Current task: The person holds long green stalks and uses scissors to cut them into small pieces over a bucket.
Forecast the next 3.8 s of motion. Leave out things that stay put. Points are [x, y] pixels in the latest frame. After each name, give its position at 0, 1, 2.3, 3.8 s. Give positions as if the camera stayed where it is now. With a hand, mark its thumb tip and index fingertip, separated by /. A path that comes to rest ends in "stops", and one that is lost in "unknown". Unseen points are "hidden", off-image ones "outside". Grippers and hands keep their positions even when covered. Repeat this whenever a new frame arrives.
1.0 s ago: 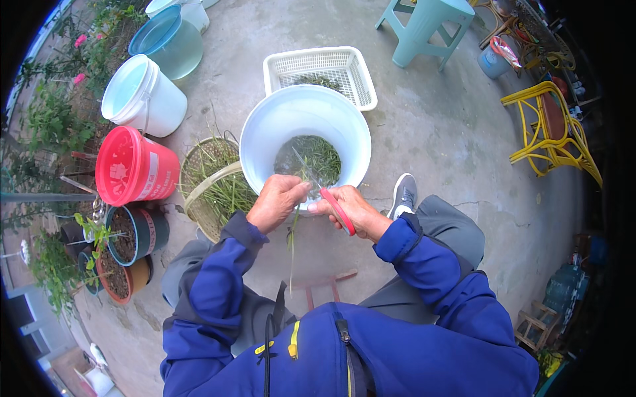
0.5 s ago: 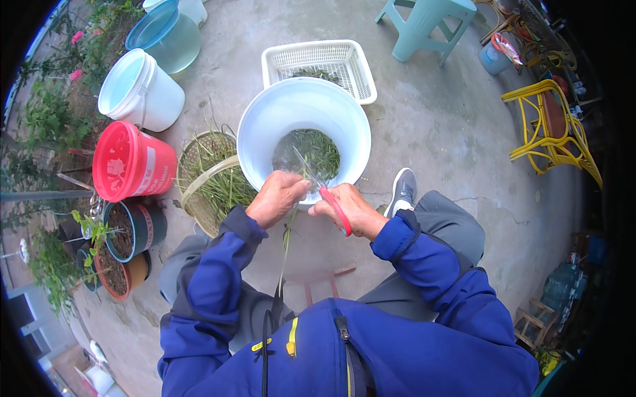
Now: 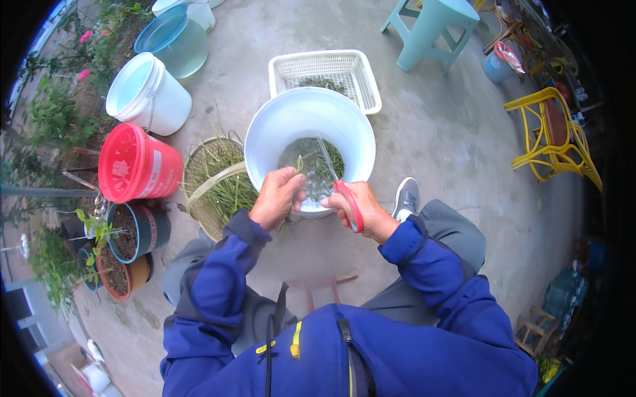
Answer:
red-handled scissors: [340, 186] [330, 202] stops
small bunch of long green stalks: [296, 189] [302, 192] [315, 206] [295, 202]
left hand: [303, 175]/[307, 186] [296, 170]/[295, 167] [313, 189]/[314, 188] [296, 172]/[296, 167]
right hand: [324, 202]/[333, 210] [318, 220]/[334, 225] [314, 203]/[329, 220] [313, 210]/[324, 219]

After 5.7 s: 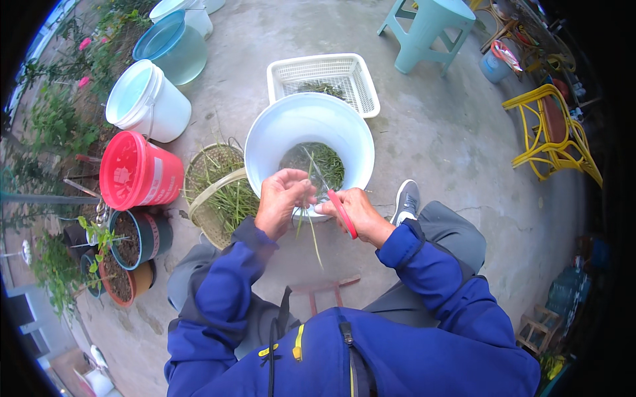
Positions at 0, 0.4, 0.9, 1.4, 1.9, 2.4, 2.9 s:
red-handled scissors: [332, 196] [331, 196] [329, 195] [330, 199] [325, 202] [324, 206] [329, 200]
small bunch of long green stalks: [307, 210] [307, 206] [311, 209] [310, 213] [302, 206] [307, 209] [292, 204]
left hand: [308, 181]/[308, 179] [311, 185]/[312, 189] [313, 189]/[314, 194] [314, 190]/[314, 195] [302, 178]/[302, 183] [307, 184]/[308, 189] [299, 176]/[302, 177]
right hand: [317, 208]/[336, 219] [314, 205]/[333, 219] [313, 205]/[328, 219] [315, 211]/[324, 223] [313, 216]/[329, 222] [312, 219]/[329, 232] [316, 215]/[334, 224]

